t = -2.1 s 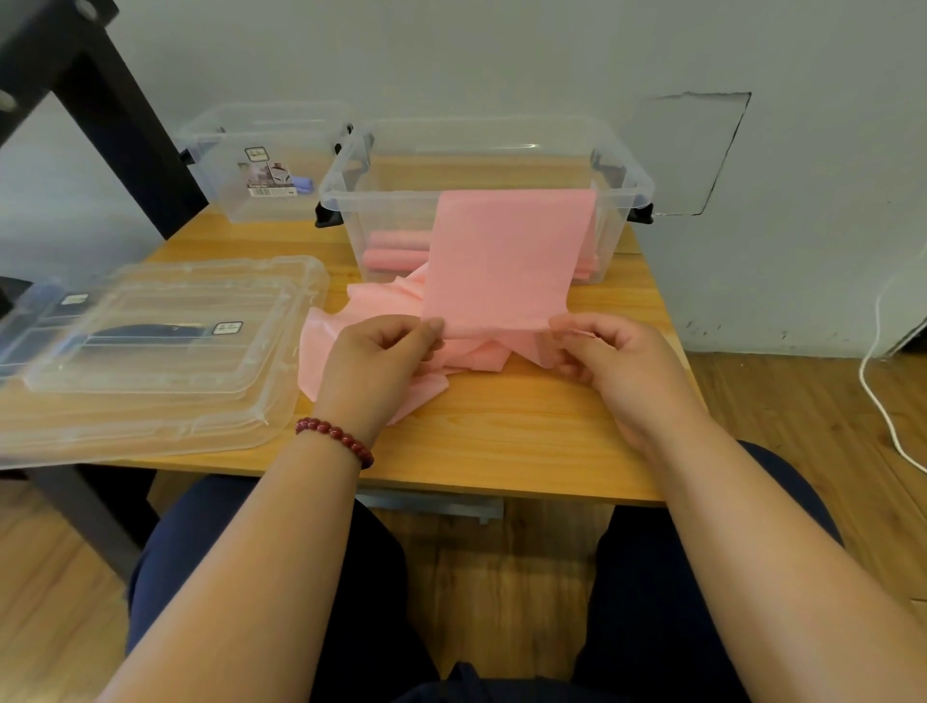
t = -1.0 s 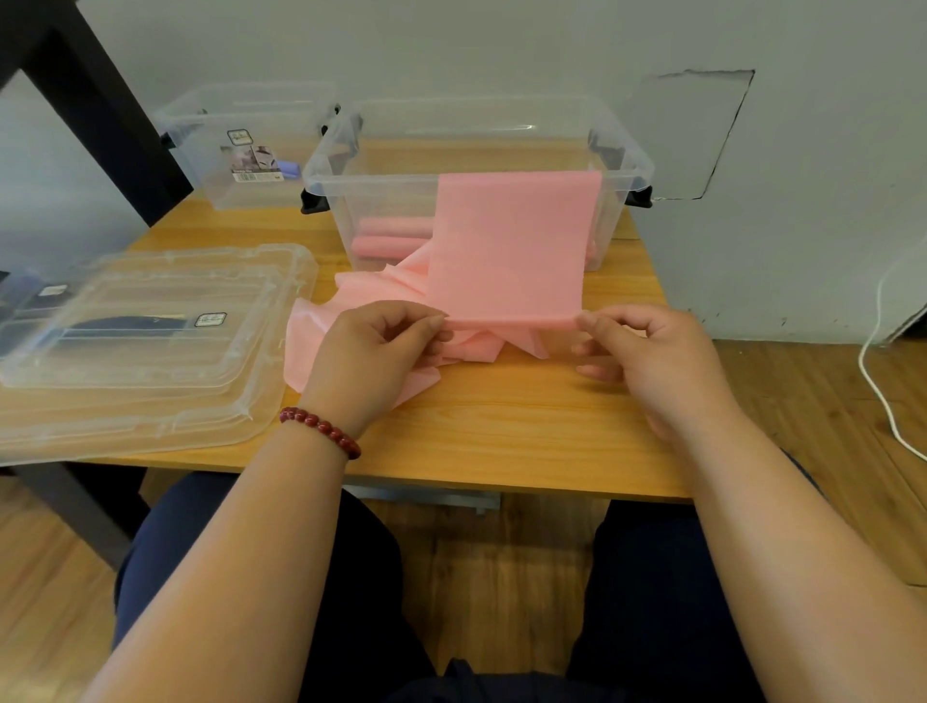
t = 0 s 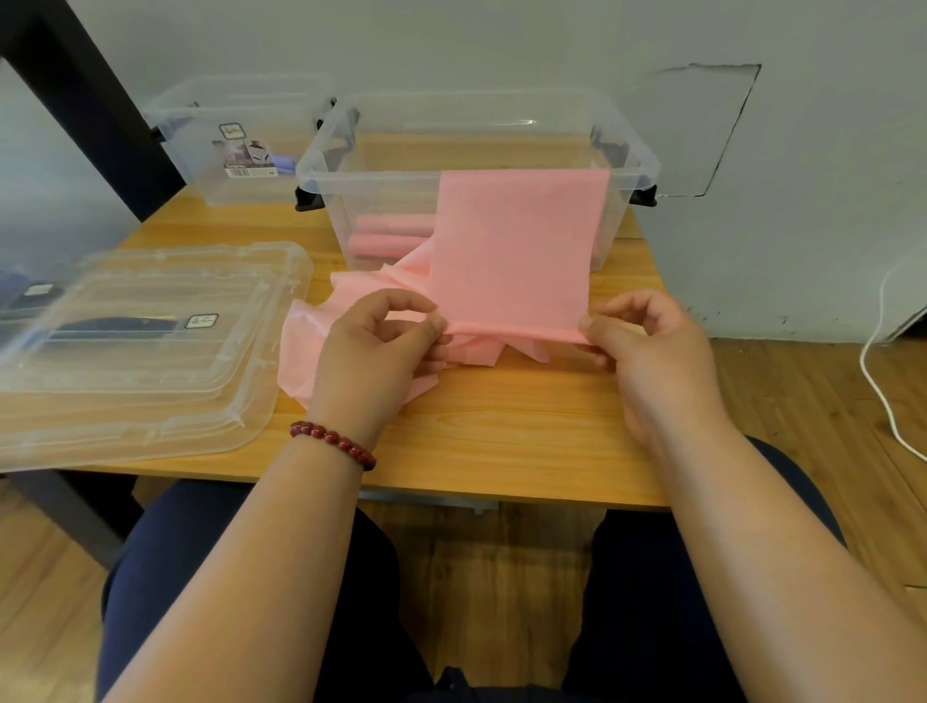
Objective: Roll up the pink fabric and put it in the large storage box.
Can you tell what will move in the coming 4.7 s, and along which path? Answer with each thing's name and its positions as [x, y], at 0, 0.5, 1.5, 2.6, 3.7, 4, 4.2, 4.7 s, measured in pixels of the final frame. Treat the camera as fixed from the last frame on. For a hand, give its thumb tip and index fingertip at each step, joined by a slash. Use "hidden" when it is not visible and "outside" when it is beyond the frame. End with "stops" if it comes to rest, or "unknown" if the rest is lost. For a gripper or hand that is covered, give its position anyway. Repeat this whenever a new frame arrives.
left hand: [440, 318]/[437, 314] [433, 321]/[442, 323] [441, 318]/[446, 310] [444, 313]/[452, 305] [450, 316]/[451, 302] [452, 310]/[447, 311] [453, 309]/[442, 314] [463, 321]/[466, 307]
right hand: [579, 318]/[595, 313] [576, 320]/[577, 325] [590, 316]/[595, 313] [590, 311]/[590, 311] [593, 307]/[599, 289] [594, 302]/[591, 292] [600, 301]/[591, 288] [602, 296]/[604, 272]

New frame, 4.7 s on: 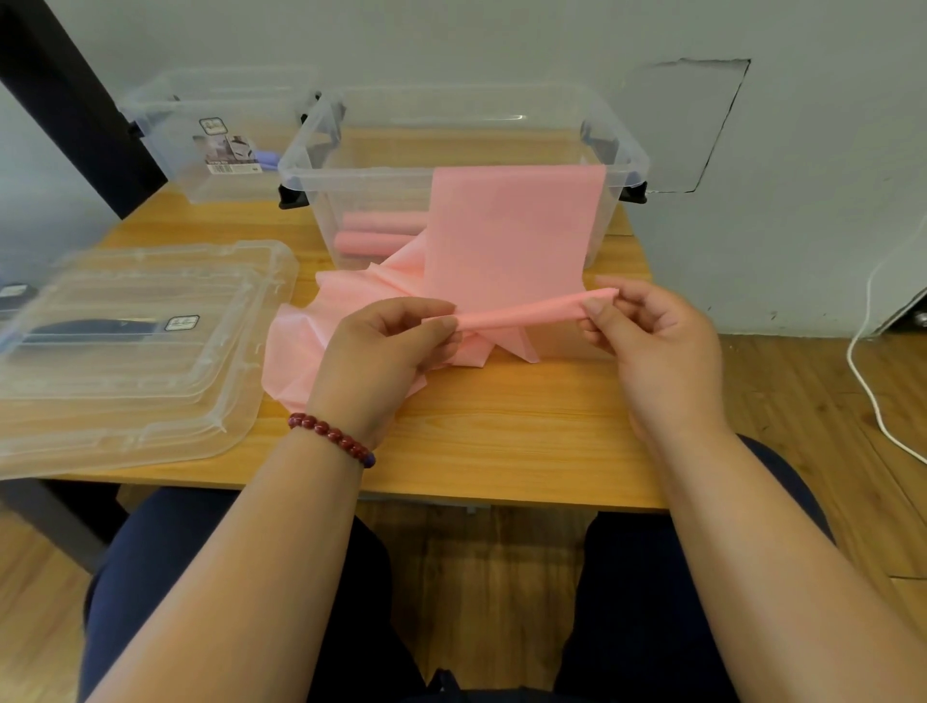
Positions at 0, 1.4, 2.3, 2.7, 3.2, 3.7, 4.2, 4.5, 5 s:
pink fabric strip: [514, 252] [517, 255] [525, 254] [524, 251] [530, 250] stops
left hand: [450, 322]/[453, 307] [445, 320]/[450, 309] [459, 324]/[459, 313] [441, 309]/[449, 308] [434, 314]/[451, 309] [441, 310]/[454, 305] stops
right hand: [591, 295]/[593, 271] [580, 314]/[586, 306] [594, 308]/[593, 312] [582, 316]/[579, 305] [583, 306]/[580, 302] [592, 306]/[593, 302] [596, 306]/[596, 305] [596, 299]/[595, 297] [596, 305]/[599, 293]

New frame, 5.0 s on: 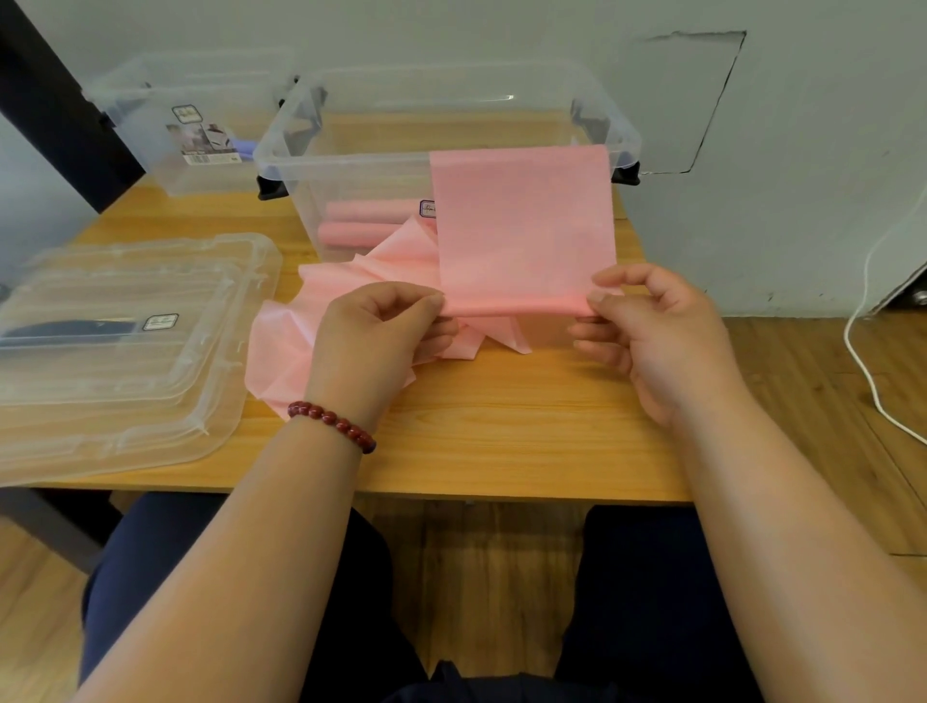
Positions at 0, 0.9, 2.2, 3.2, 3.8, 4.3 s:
left hand: [433, 303]/[441, 301] [435, 300]/[438, 285] [442, 294]/[450, 298] [437, 299]/[444, 289] [437, 299]/[440, 280] [434, 300]/[439, 278]

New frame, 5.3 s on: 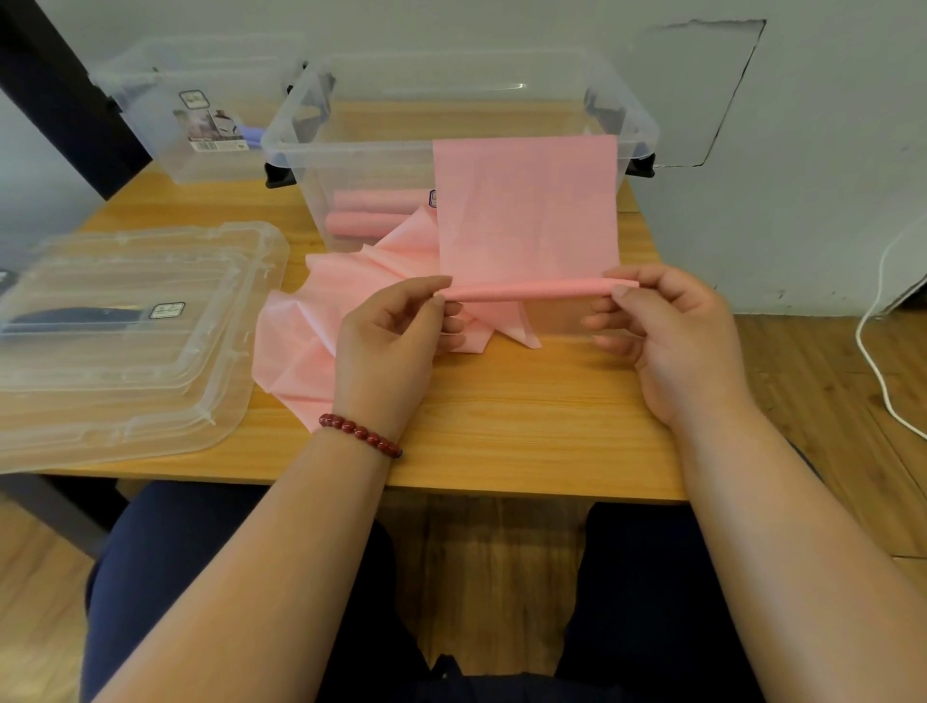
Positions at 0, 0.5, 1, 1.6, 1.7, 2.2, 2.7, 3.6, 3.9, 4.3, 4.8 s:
pink fabric strip: [527, 226] [522, 230] [524, 228] [517, 227] [518, 227] [517, 232] [518, 225] [516, 227] [515, 222] [503, 210] [499, 187]
left hand: [431, 300]/[452, 277] [431, 291]/[442, 275] [432, 295]/[446, 291] [431, 294]/[444, 286] [432, 292]/[445, 286] [434, 291]/[441, 277] [432, 288]/[448, 284] [431, 286]/[441, 282] [433, 281]/[441, 275] [410, 240]/[418, 227] [418, 202]/[418, 197]
right hand: [616, 282]/[604, 271] [606, 275]/[603, 267] [607, 279]/[602, 274] [609, 274]/[598, 274] [608, 274]/[600, 272] [605, 272]/[600, 272] [603, 279]/[596, 269] [604, 276]/[598, 273] [608, 267]/[600, 263] [590, 236]/[590, 226] [577, 201]/[588, 187]

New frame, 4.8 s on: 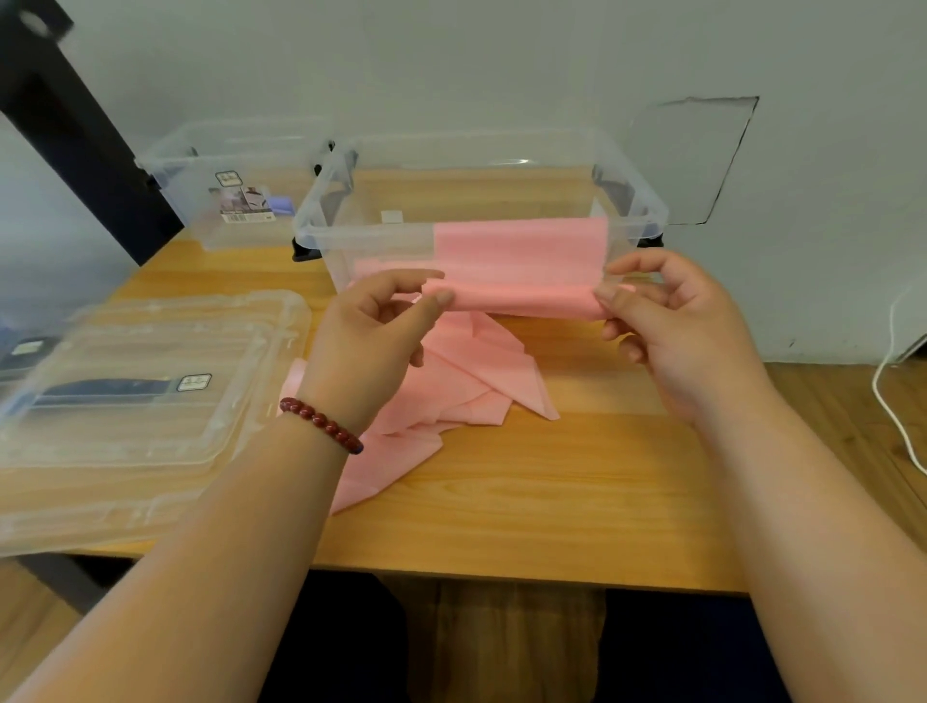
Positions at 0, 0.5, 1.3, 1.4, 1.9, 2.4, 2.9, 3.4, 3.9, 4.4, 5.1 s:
pink fabric strip: [520, 274] [517, 266] [513, 261] [512, 261] [508, 260] [509, 254] [514, 252] [512, 247] [515, 241] [520, 245] [513, 237]
left hand: [442, 289]/[442, 282] [442, 285]/[442, 260] [432, 268]/[437, 274] [433, 269]/[432, 259] [432, 274]/[439, 260] [431, 258]/[442, 255] [436, 265]/[447, 237] [432, 245]/[431, 218] [435, 248]/[445, 235] [437, 260]/[437, 234] [427, 245]/[431, 217]
right hand: [595, 286]/[606, 275] [579, 278]/[585, 271] [569, 276]/[578, 252] [574, 274]/[575, 252] [567, 274]/[575, 235] [570, 267]/[589, 216] [583, 252]/[582, 249] [574, 249]/[576, 235] [582, 230]/[592, 214] [581, 238]/[585, 230] [580, 234]/[584, 219]

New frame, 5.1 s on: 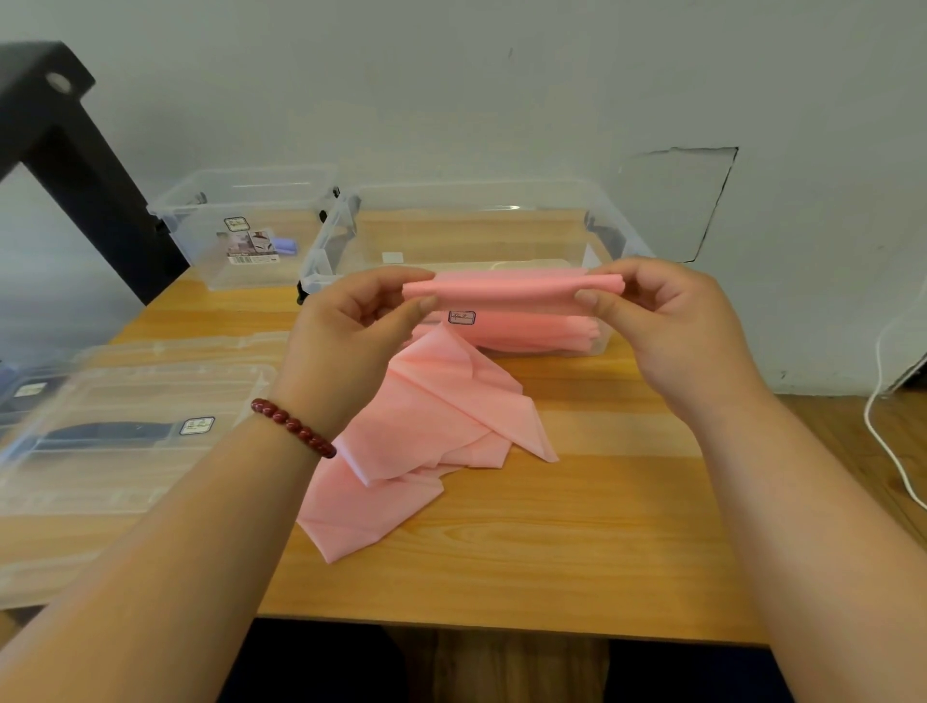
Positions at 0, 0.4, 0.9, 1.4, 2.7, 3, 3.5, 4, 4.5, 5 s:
left hand: [430, 298]/[434, 273] [415, 275]/[421, 259] [418, 287]/[423, 268] [420, 281]/[429, 261] [413, 273]/[419, 252] [425, 283]/[430, 259] [432, 279]/[422, 233] [415, 263]/[428, 258] [429, 269]/[428, 247] [415, 269]/[435, 255]
right hand: [575, 289]/[578, 275] [563, 295]/[569, 261] [573, 280]/[581, 253] [578, 274]/[585, 247] [570, 267]/[572, 263] [580, 261]/[581, 256] [577, 259]/[588, 254] [559, 271]/[569, 251] [574, 253]/[579, 258] [566, 265]/[572, 263]

